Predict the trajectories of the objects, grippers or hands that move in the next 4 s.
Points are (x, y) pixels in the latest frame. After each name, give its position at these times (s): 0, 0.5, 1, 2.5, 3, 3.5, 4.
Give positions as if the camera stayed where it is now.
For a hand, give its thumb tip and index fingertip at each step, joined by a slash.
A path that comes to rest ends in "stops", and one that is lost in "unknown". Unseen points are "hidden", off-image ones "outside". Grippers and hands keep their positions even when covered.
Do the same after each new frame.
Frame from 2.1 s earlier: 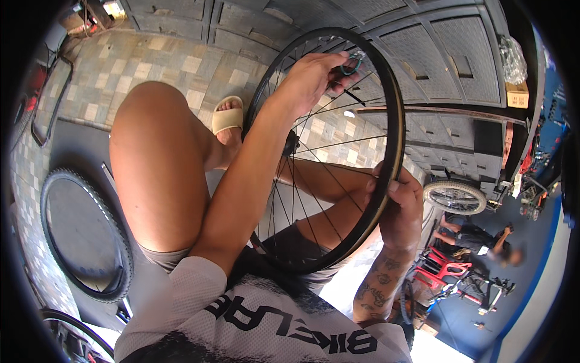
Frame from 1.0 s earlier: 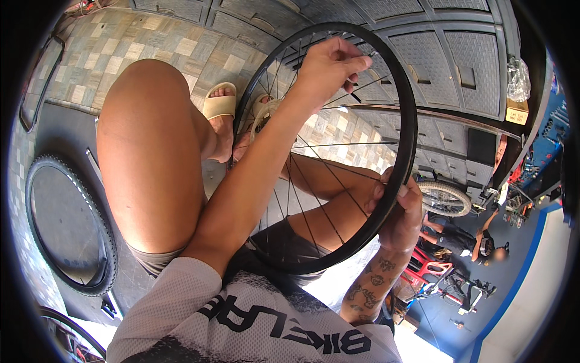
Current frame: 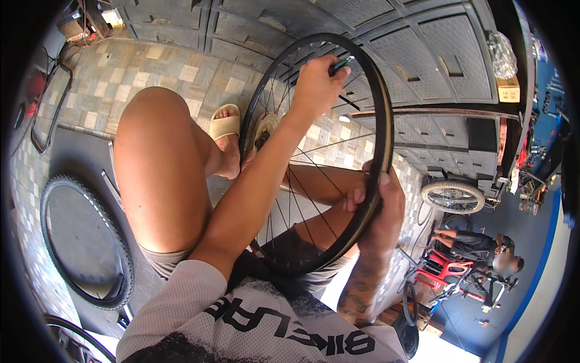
black spoked bicycle wheel without tire: (316, 154) (305, 170) (311, 165) (323, 150) (261, 124) stops
small teal spoke wrench: (339, 66) hidden hidden (365, 39) (306, 43) (289, 43) hidden
left hand: (351, 71)/(341, 71) (334, 91)/(331, 78) (332, 87)/(328, 89) (358, 41)/(358, 40) (306, 40)/(303, 37) (296, 31)/(295, 34) (283, 59)/(278, 57)
right hand: (383, 175)/(365, 169) (320, 232)/(323, 218) (315, 224)/(320, 216) (380, 59)/(371, 55) (320, 48)/(314, 49) (304, 49)/(288, 59) (316, 33)/(308, 29)

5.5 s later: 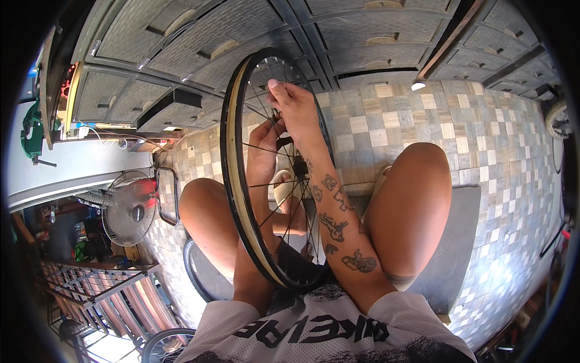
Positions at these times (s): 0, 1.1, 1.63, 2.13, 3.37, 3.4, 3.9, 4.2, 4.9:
small teal spoke wrench: hidden (257, 77) (257, 75) (252, 83) (260, 90) (259, 83) (255, 83) (246, 85) hidden
left hand: (277, 123)/(285, 119) (258, 83)/(261, 70) (270, 72)/(273, 73) (255, 79)/(263, 80) (244, 84)/(262, 82) (242, 84)/(261, 82) (242, 84)/(255, 84) (258, 79)/(258, 82) (253, 94)/(255, 96)
right hand: (270, 81)/(268, 103) (279, 100)/(284, 125) (277, 105)/(280, 126) (276, 107)/(280, 127) (276, 109)/(278, 128) (276, 107)/(278, 126) (273, 105)/(277, 124) (272, 107)/(277, 126) (269, 108)/(273, 126)

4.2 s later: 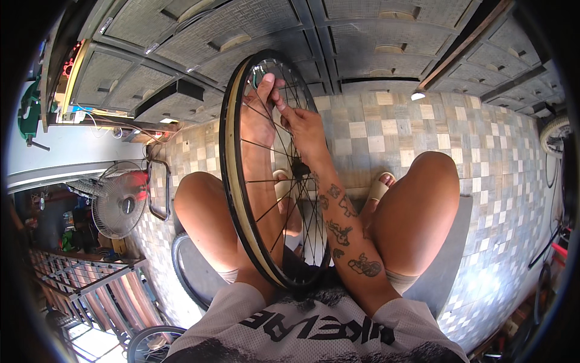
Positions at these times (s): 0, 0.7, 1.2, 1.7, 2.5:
small teal spoke wrench: (256, 80) hidden hidden (251, 104) (258, 91)
left hand: (268, 75)/(267, 79) (260, 91)/(262, 93) (248, 94)/(257, 92) (239, 107)/(238, 97) (253, 98)/(251, 81)
right hand: (278, 105)/(281, 125) (275, 106)/(276, 124) (273, 107)/(278, 127) (273, 103)/(273, 112) (271, 102)/(270, 127)

